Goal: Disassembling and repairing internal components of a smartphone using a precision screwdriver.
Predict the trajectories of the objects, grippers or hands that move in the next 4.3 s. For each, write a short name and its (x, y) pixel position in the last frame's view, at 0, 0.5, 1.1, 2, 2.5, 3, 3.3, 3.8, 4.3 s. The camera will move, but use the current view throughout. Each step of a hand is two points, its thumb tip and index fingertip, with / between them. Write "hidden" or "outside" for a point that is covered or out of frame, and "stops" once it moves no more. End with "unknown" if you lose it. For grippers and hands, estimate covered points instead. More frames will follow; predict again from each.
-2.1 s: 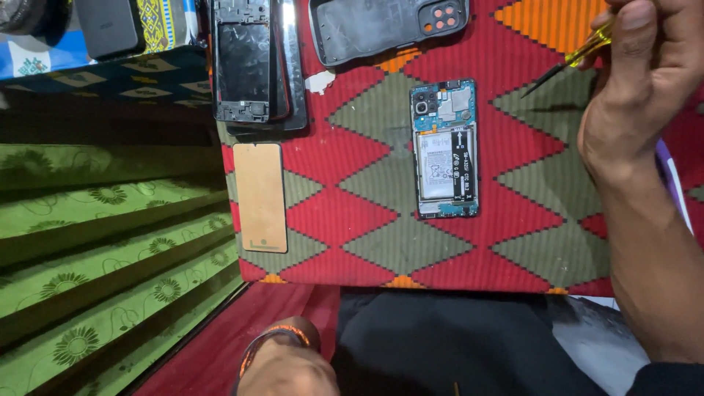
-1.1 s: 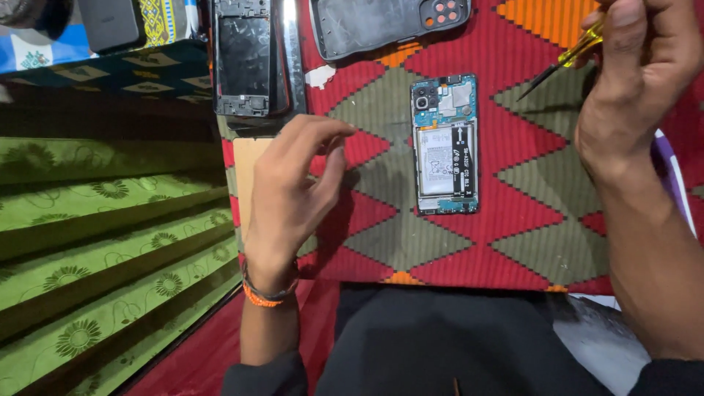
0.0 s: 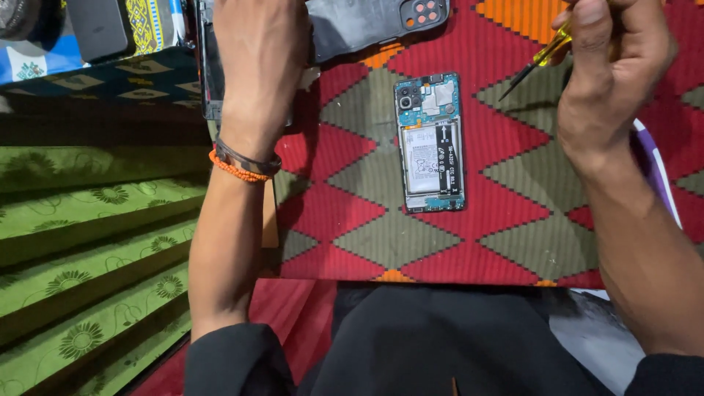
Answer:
yellow-handled screwdriver: (549, 54) (549, 53) (536, 53) (526, 93) (515, 76) (472, 96) stops
black plastic phone midframe: (212, 64) (212, 64) (212, 64) (221, 81) (387, 159) (349, 149) (415, 155) (423, 156) (424, 156)
left hand: (296, 0)/outside (324, 21)/(314, 14) (286, 54)/(277, 42) (230, 127)/(236, 80) (344, 184)/(381, 148) (318, 182)/(356, 151) (374, 192)/(404, 166) (414, 237)/(392, 181) (417, 240)/(392, 179)
right hand: (591, 6)/(575, 3) (588, 7)/(573, 5) (566, 3)/outside (512, 42)/(537, 28) (500, 66)/(519, 46) (463, 98)/(465, 82) (453, 121)/(446, 78) (451, 122)/(446, 83) (459, 121)/(457, 83)

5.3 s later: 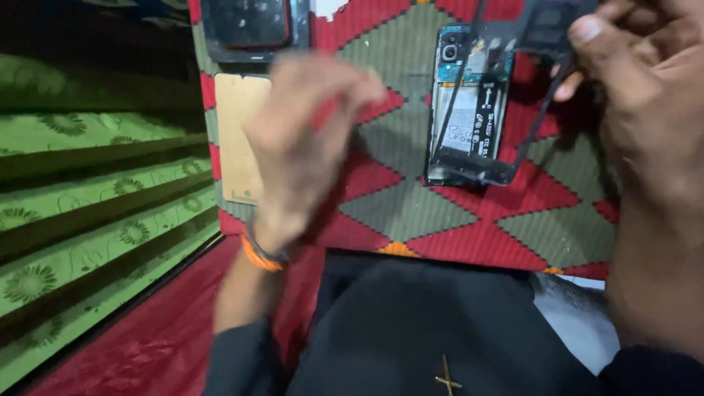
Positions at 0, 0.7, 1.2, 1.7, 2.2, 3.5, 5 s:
black plastic phone midframe: (508, 75) (559, 40) (569, 128) (565, 177) (566, 192) (464, 108) (456, 113)
left hand: (374, 65)/(353, 52) (356, 64)/(337, 29) (447, 224)/(441, 90) (440, 227)/(435, 174) (449, 223)/(441, 197) (424, 205)/(419, 140) (418, 184)/(435, 47)
right hand: (601, 17)/(604, 4) (673, 51)/(630, 38) (697, 54)/(683, 55) outside outside (492, 95)/(505, 22) (467, 102)/(481, 28)

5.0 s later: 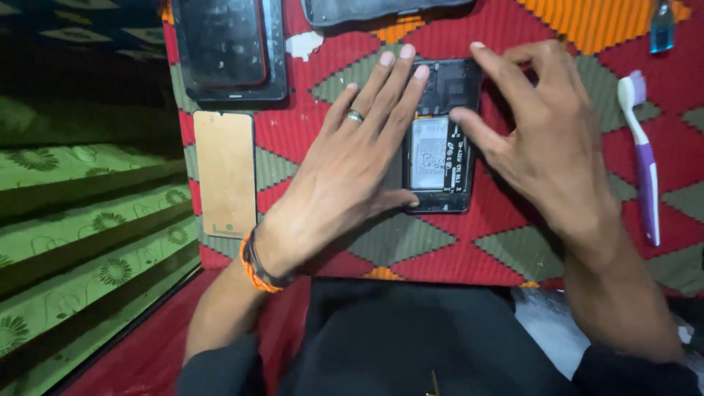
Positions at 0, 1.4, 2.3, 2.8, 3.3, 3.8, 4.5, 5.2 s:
black plastic phone midframe: (443, 136) (446, 131) (451, 148) (454, 170) (460, 157) (471, 179) (505, 216) (460, 184)
opened smartphone with exposed battery: (442, 139) (442, 139) (449, 152) (452, 173) (459, 160) (469, 181) (508, 212) (460, 186)
left hand: (408, 204)/(420, 75) (409, 137)/(431, 74) (419, 179)/(400, 104) (412, 188)/(417, 175) (421, 206)/(416, 164) (408, 229)/(408, 221) (470, 230)/(472, 205) (425, 191)/(424, 171)
right hand: (454, 124)/(465, 54) (459, 211)/(451, 78) (485, 156)/(494, 107) (487, 170)/(499, 141) (479, 204)/(473, 193) (527, 185)/(512, 124) (517, 215)/(519, 204) (501, 182)/(499, 200)

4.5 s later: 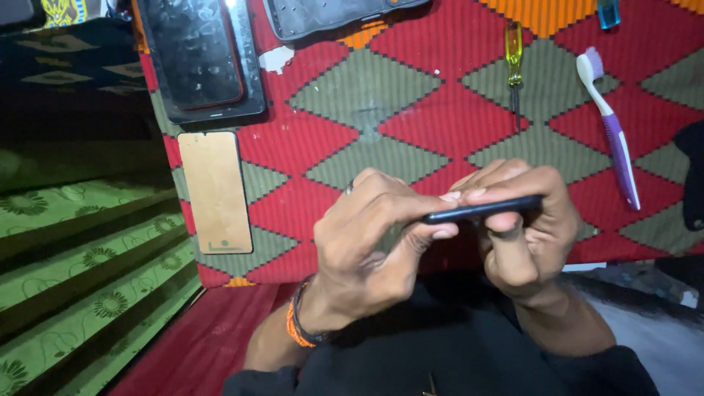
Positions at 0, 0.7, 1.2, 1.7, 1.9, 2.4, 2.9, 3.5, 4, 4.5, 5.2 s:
black plastic phone midframe: (482, 209) (439, 179) (432, 155) (432, 168) (428, 170) (448, 184) (446, 203) (437, 222) (449, 180) (429, 139) (425, 137)
opened smartphone with exposed battery: (482, 207) (438, 183) (430, 158) (431, 170) (427, 172) (447, 186) (445, 205) (436, 225) (448, 182) (429, 141) (422, 140)
left hand: (448, 227)/(446, 203) (404, 190)/(401, 171) (395, 214)/(388, 209) (405, 228)/(399, 227) (405, 237)/(397, 227) (406, 233)/(399, 228) (402, 219)/(401, 202) (414, 191)/(419, 177) (405, 208)/(403, 161) (389, 175)/(387, 135) (394, 179)/(381, 137)
right hand: (494, 206)/(496, 195) (478, 173)/(479, 191) (456, 222)/(447, 181) (443, 224)/(440, 201) (450, 224)/(445, 210) (478, 203)/(480, 196) (476, 216)/(480, 217) (463, 238)/(472, 235) (476, 191)/(474, 184) (461, 155)/(462, 126) (462, 143)/(457, 119)

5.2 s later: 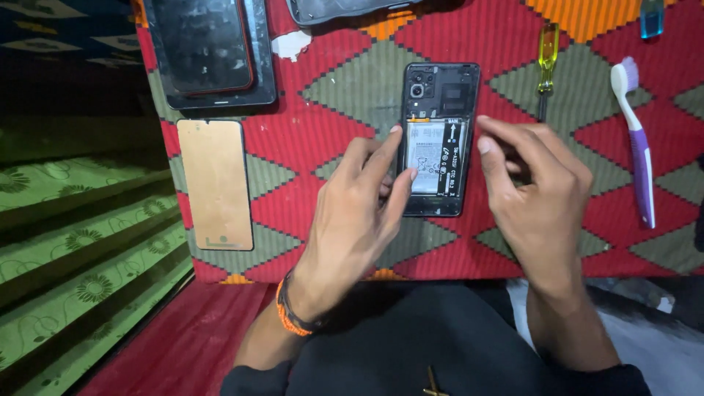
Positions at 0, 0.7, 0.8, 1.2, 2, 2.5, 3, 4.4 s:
yellow-handled screwdriver: (547, 75) (547, 75) (547, 75) (547, 75) (547, 75) (547, 75) (547, 75) (552, 30)
left hand: (409, 180)/(399, 134) (418, 218)/(399, 167) (417, 218)/(399, 167) (415, 215)/(398, 163) (404, 207)/(394, 166) (394, 198)/(394, 168) (412, 208)/(399, 169) (483, 247)/(493, 242)
right hand: (481, 147)/(479, 121) (431, 133)/(415, 110) (431, 133)/(417, 109) (433, 125)/(419, 111) (437, 133)/(423, 119) (443, 155)/(434, 136) (481, 178)/(489, 145) (565, 13)/outside

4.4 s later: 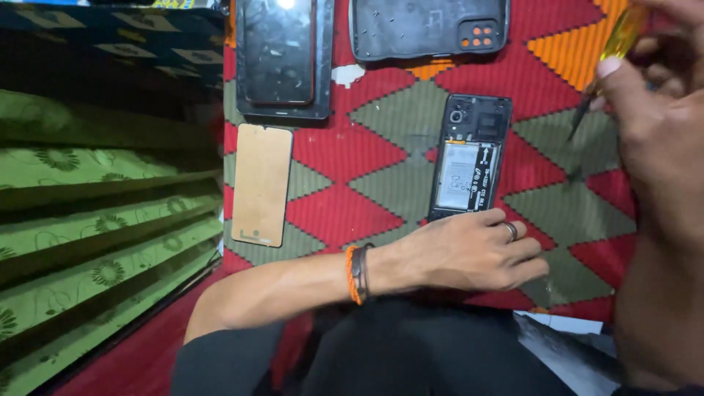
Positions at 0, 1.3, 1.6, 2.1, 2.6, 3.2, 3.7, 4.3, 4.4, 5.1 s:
yellow-handled screwdriver: (605, 68) (448, 3) (616, 52) (581, 103) (575, 111) (565, 120) (561, 124) stops
left hand: (520, 260)/(530, 256) (517, 273)/(521, 267) (489, 179)/(493, 171) (476, 143)/(479, 122) (478, 143)/(484, 128) (473, 143)/(473, 134) (472, 144)/(472, 135) (472, 146)/(470, 138) stops
right hand: (618, 54)/outside outside (618, 49)/outside (593, 96)/(666, 61) (591, 105)/(666, 72) (575, 115)/(651, 89) (571, 119)/(644, 99) stops

